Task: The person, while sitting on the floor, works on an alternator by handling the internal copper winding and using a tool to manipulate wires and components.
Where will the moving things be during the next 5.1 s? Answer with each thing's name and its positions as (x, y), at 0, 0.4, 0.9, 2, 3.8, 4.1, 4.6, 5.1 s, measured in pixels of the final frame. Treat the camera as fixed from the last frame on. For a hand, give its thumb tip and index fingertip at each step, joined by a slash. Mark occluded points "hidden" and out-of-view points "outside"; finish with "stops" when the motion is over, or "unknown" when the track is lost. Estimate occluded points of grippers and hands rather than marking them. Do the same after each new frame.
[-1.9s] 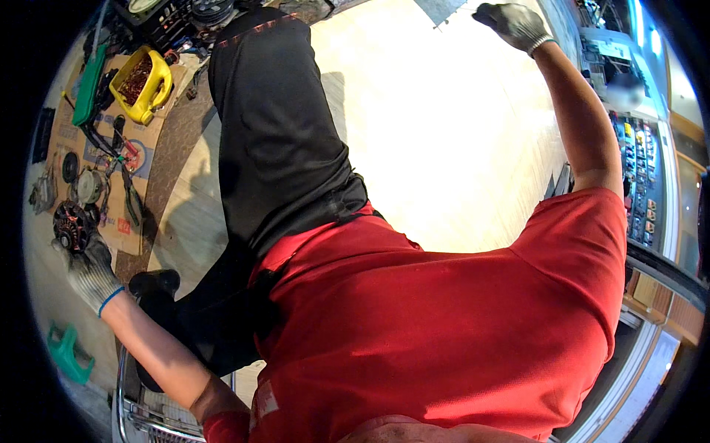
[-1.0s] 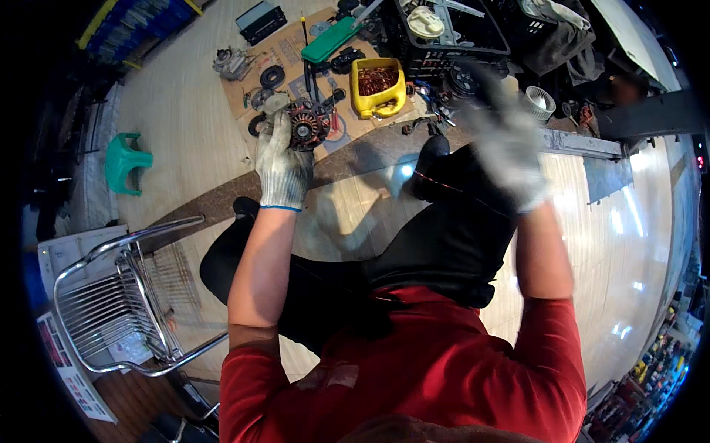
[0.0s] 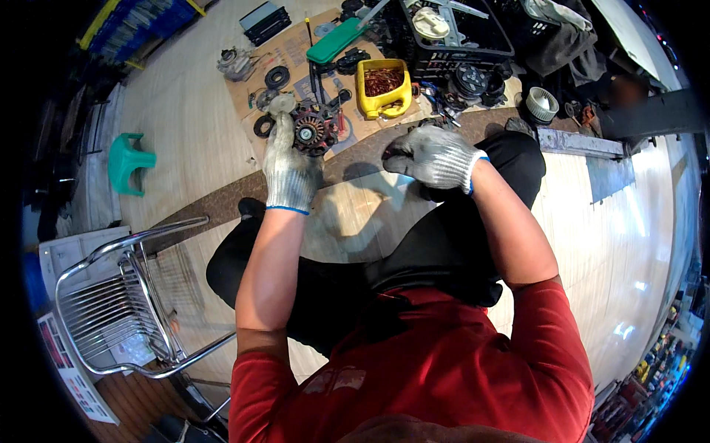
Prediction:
round copper-wound motor stator: (312, 130) (316, 130) (323, 130) (325, 139) (316, 147) (312, 151) (324, 140) (327, 152)
yellow-handled pliers: hidden hidden hidden hidden hidden hidden (346, 96) (353, 127)
thin copper wire strand: (379, 162) (340, 144) (346, 139) (481, 160) (249, 188) (375, 156) (452, 174) (421, 190)
left hand: (277, 114)/(294, 104) (284, 111)/(294, 104) (299, 113)/(305, 110) (311, 119)/(306, 124) (302, 134)/(306, 135) (296, 133)/(306, 136) (308, 126)/(310, 120) (320, 130)/(324, 127)
right hand: (390, 171)/(386, 156) (350, 148)/(357, 140) (356, 143)/(359, 142) (354, 161)/(355, 162) (379, 113)/(387, 110) (390, 104)/(395, 103) (375, 92)/(360, 86) (375, 124)/(356, 119)

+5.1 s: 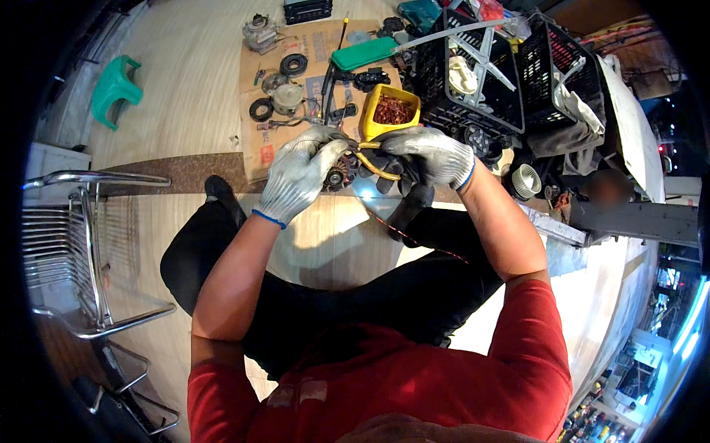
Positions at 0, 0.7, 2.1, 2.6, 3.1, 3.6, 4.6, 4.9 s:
round copper-wound motor stator: (337, 171) (313, 146) (312, 140) (314, 143) (317, 145) (313, 141) (316, 160) (324, 160)
yellow-handled pliers: (372, 155) (376, 141) (359, 140) (351, 145) (351, 151) (362, 145) (392, 142) (384, 143)
thin copper wire strand: (416, 240) (431, 227) hidden hidden hidden (459, 270) hidden hidden
left hand: (341, 146)/(342, 144) (303, 108)/(307, 109) (296, 121)/(298, 104) (296, 120)/(300, 117) (303, 127)/(308, 125) (293, 124)/(300, 124) (303, 151)/(311, 151) (315, 153)/(322, 158)
right hand: (394, 162)/(377, 149) (391, 155)/(380, 120) (372, 156)/(369, 123) (374, 148)/(378, 142) (360, 161)/(371, 151) (370, 156)/(380, 145) (403, 142)/(407, 144) (393, 147)/(401, 144)

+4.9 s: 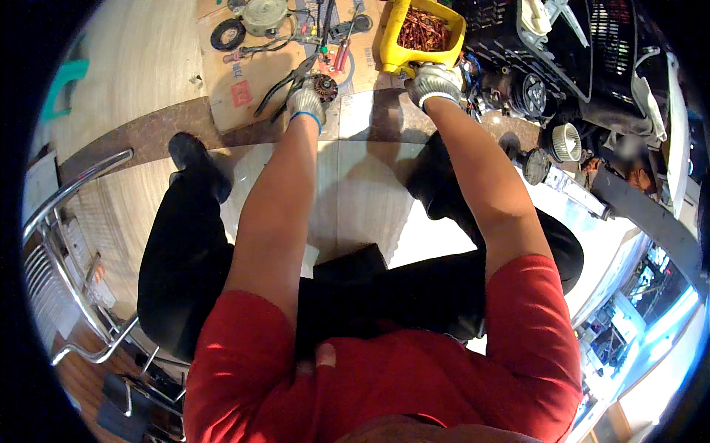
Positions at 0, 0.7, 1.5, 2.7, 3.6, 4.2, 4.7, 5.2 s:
round copper-wound motor stator: (323, 87) (318, 120) stops
thin copper wire strand: hidden (440, 331) (371, 15) (180, 52) outside hidden (317, 42) outside
left hand: (311, 79)/(319, 83) outside unknown
right hand: (418, 78)/(428, 74) (491, 297)/(504, 244) (449, 112)/(399, 54) (229, 77)/(220, 43) (284, 18)/outside (290, 29)/(294, 22) outside/(400, 1) (339, 9)/(333, 13)

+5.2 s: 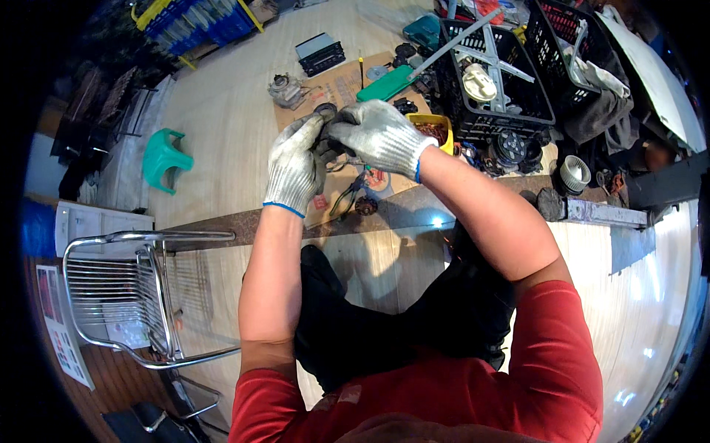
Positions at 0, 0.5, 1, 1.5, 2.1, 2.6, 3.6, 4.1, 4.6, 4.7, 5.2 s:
thin copper wire strand: (325, 127) (321, 123) (306, 131) (350, 150) (317, 129) (313, 136) (356, 150) (344, 130) (313, 123) (311, 123) (327, 147)
left hand: (312, 118)/(326, 116) (303, 114)/(319, 104) (279, 112)/(296, 104) (341, 143)/(349, 144) (295, 116)/(314, 106) (281, 118)/(314, 110) (349, 149)/(354, 141) (338, 132)/(343, 128) (286, 111)/(303, 95) (279, 110)/(300, 94) (307, 138)/(336, 133)
right hand: (337, 132)/(340, 134) (327, 143)/(337, 142) (338, 148)/(349, 149) (357, 126)/(365, 121) (333, 151)/(339, 151) (353, 153)/(361, 151) (358, 132)/(371, 133) (358, 129)/(356, 129) (340, 154)/(347, 157) (341, 156)/(348, 157) (361, 141)/(372, 148)

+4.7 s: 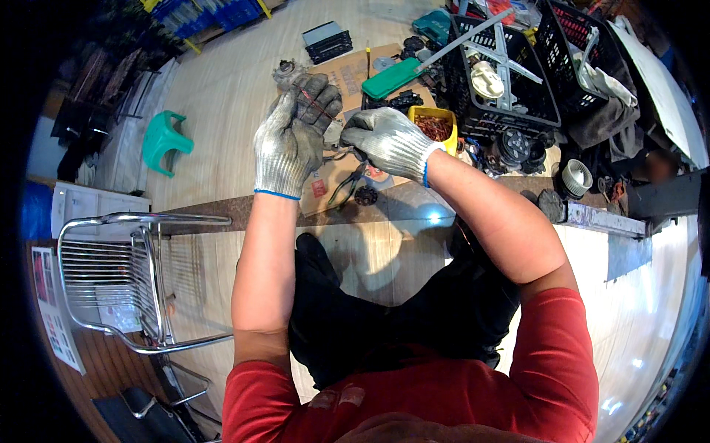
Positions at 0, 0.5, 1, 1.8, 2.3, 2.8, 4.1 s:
thin copper wire strand: (316, 106) (331, 131) (350, 121) (323, 110) (329, 127) (350, 129) (337, 127)
left hand: (284, 92)/(306, 77) (311, 120)/(341, 118) (334, 131)/(347, 119) (305, 100)/(318, 85) (320, 120)/(339, 111) (344, 134)/(347, 128) (323, 118)/(345, 111)
right hand: (345, 141)/(352, 143) (366, 127)/(376, 135) (362, 115)/(363, 118) (341, 142)/(350, 142) (365, 137)/(377, 143) (358, 115)/(367, 114) (375, 135)/(374, 137)

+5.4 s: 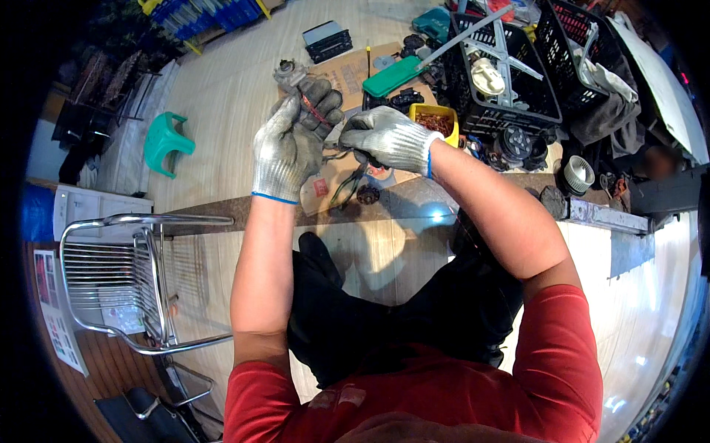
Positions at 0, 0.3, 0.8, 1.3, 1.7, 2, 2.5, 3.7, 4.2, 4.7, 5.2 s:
thin copper wire strand: (315, 111) (334, 137) (345, 116) (319, 110) (316, 113) (352, 142) (342, 114) (353, 141) (336, 109) (317, 109) (353, 142)
left hand: (288, 98)/(314, 82) (321, 126)/(346, 121) (334, 122)/(342, 115) (292, 97)/(315, 83) (289, 101)/(320, 87) (338, 142)/(346, 137) (331, 118)/(337, 112) (342, 145)/(354, 138) (322, 110)/(338, 97) (289, 95)/(311, 79) (341, 144)/(354, 138)
right hand: (344, 145)/(349, 149) (363, 137)/(377, 142) (356, 121)/(367, 125) (356, 150)/(343, 147) (350, 140)/(363, 148) (368, 128)/(381, 128) (360, 123)/(364, 121) (369, 124)/(378, 123) (353, 131)/(356, 136) (350, 141)/(355, 147) (371, 129)/(381, 130)

